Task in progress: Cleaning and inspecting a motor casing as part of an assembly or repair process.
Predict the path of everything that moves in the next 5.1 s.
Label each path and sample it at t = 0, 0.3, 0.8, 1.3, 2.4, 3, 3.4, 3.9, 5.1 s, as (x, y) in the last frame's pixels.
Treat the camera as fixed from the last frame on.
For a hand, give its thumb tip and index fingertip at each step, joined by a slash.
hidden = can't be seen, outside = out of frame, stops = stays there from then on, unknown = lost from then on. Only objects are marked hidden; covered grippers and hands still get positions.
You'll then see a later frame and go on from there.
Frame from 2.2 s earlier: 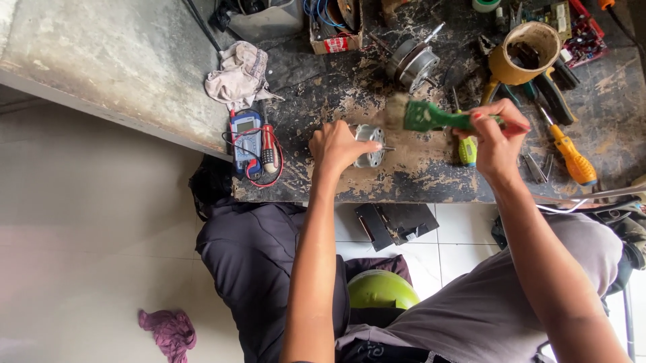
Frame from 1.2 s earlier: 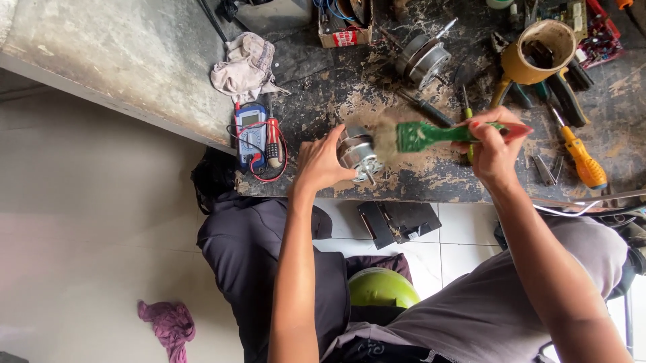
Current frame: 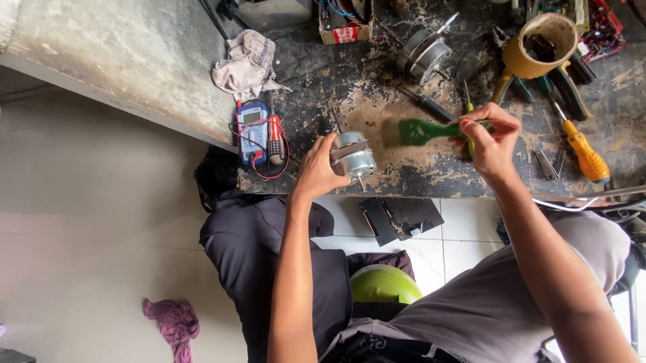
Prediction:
silver electric motor: (353, 155) (355, 155) (359, 143) (365, 138) stops
green-handled paintbrush: (434, 130) (438, 124) (427, 132) (449, 122) (436, 129) (433, 120) (448, 122) (437, 133) (440, 124)
left hand: (343, 180)/(337, 138) (347, 180)/(336, 139) (368, 162)/(337, 135) (373, 146)/(342, 130) (375, 141)/(348, 131) (380, 142)/(347, 131) (376, 140)/(345, 134) stops
right hand: (464, 123)/(462, 121) (470, 121)/(469, 121) (463, 124)/(460, 122) (485, 115)/(481, 113) (472, 121)/(472, 125) (470, 116)/(467, 116) (481, 115)/(477, 114) (473, 122)/(470, 121) (475, 114)/(473, 118)

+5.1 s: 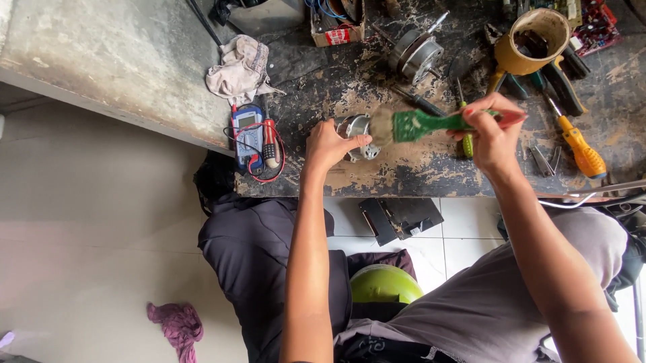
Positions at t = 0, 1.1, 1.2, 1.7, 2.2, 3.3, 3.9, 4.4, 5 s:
green-handled paintbrush: (434, 123) (430, 126) (447, 117) (432, 124) (431, 126) (436, 141) (443, 123) (432, 134) (437, 138)
left hand: (371, 138)/(339, 132) (367, 159)/(352, 116) (368, 159)/(353, 116) (361, 154)/(350, 113) (354, 153)/(347, 113) (357, 151)/(347, 108) (357, 149)/(346, 107) (364, 149)/(344, 114) (366, 149)/(340, 115)
right hand: (469, 111)/(466, 115) (463, 117)/(461, 115) (475, 109)/(474, 108) (459, 116)/(455, 115) (466, 117)/(462, 114) (471, 123)/(467, 125) (479, 113)/(477, 116) (466, 118)/(463, 117) (456, 128)/(455, 130)

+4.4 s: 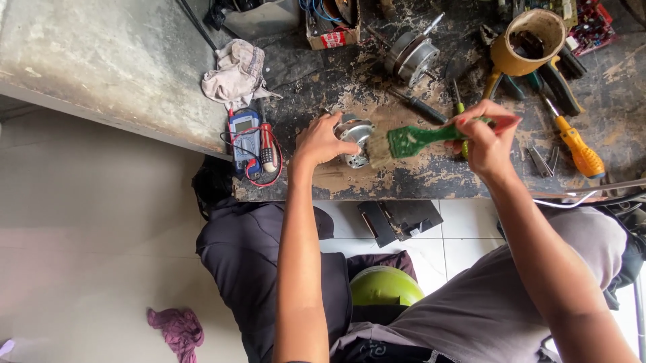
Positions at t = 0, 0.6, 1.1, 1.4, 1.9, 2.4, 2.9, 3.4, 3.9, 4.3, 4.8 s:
green-handled paintbrush: (429, 136) (434, 141) (430, 145) (429, 131) (436, 112) (431, 131) (423, 129) (420, 114) (430, 118) (421, 140) (428, 143)
right hand: (462, 120)/(459, 119) (452, 130)/(451, 132) (456, 126)/(452, 126) (466, 117)/(464, 115) (461, 111)/(458, 109) (459, 125)/(457, 125) (456, 120)/(453, 120) (439, 119)/(439, 115) (464, 111)/(464, 113) (451, 128)/(448, 127) (452, 132)/(450, 133)

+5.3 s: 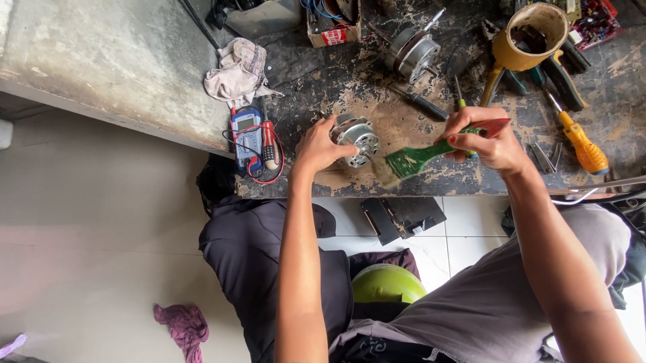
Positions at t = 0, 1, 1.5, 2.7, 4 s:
green-handled paintbrush: (429, 152) (412, 157) (446, 106) (426, 119) (425, 128)
left hand: (359, 152)/(333, 119) (362, 145)/(334, 116) (364, 146)/(334, 117) (367, 167)/(354, 121) (368, 163)/(352, 111)
right hand: (450, 142)/(446, 141) (430, 146)/(425, 152) (483, 99)/(486, 101) (465, 112)/(462, 113) (467, 116)/(463, 114)

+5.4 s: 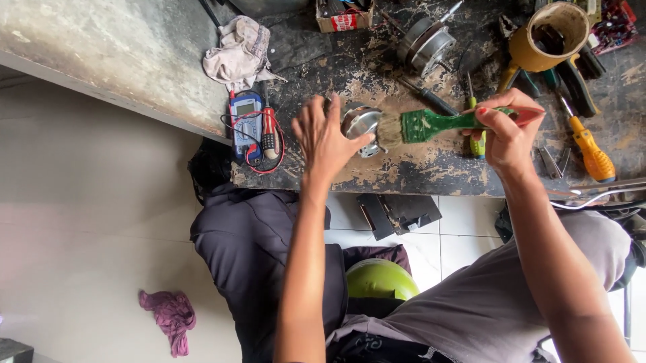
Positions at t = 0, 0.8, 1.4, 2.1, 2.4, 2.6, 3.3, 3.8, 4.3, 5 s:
silver electric motor: (363, 130) (371, 122) (371, 112) (386, 110) (384, 109) (387, 108) (371, 121) stops
green-handled paintbrush: (444, 122) (462, 116) (446, 112) (448, 117) (452, 114) (469, 97) (466, 107) (453, 116) (461, 111) (461, 112)
left hand: (372, 140)/(336, 92) (381, 146)/(338, 115) (385, 132)/(347, 97) (404, 122)/(369, 88) (402, 121)/(367, 86) (403, 124)/(366, 84) (379, 139)/(343, 102) stops
right hand: (479, 111)/(481, 111) (496, 107)/(499, 110) (483, 108)/(486, 106) (491, 115)/(491, 115) (495, 111)/(496, 110) (508, 97)/(508, 100) (501, 102)/(499, 103) (487, 110)/(489, 110) (494, 103)/(497, 109) (493, 105)/(497, 106)

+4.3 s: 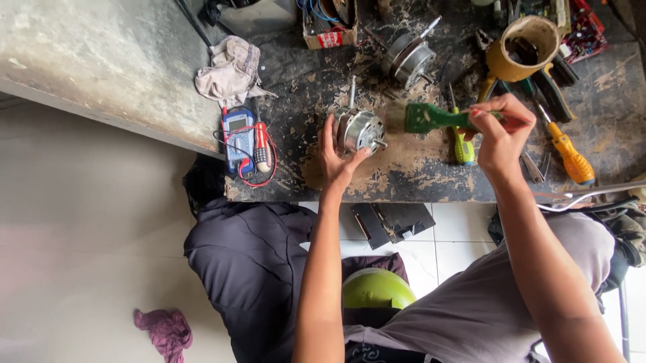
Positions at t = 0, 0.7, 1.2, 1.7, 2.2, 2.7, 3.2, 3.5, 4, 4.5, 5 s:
green-handled paintbrush: (444, 119) (444, 120) (441, 115) (441, 114) (443, 118) (430, 148) (431, 140) (441, 116) (438, 117) (431, 121) (442, 109)
right hand: (474, 110)/(477, 116) (474, 112)/(477, 114) (480, 110)/(485, 113) (474, 108)/(475, 104) (468, 115)/(471, 112) (448, 134)/(450, 132) (444, 128)/(443, 127) (472, 108)/(476, 111) (477, 111)/(482, 114) (466, 115)/(467, 116) (465, 108)/(469, 104)

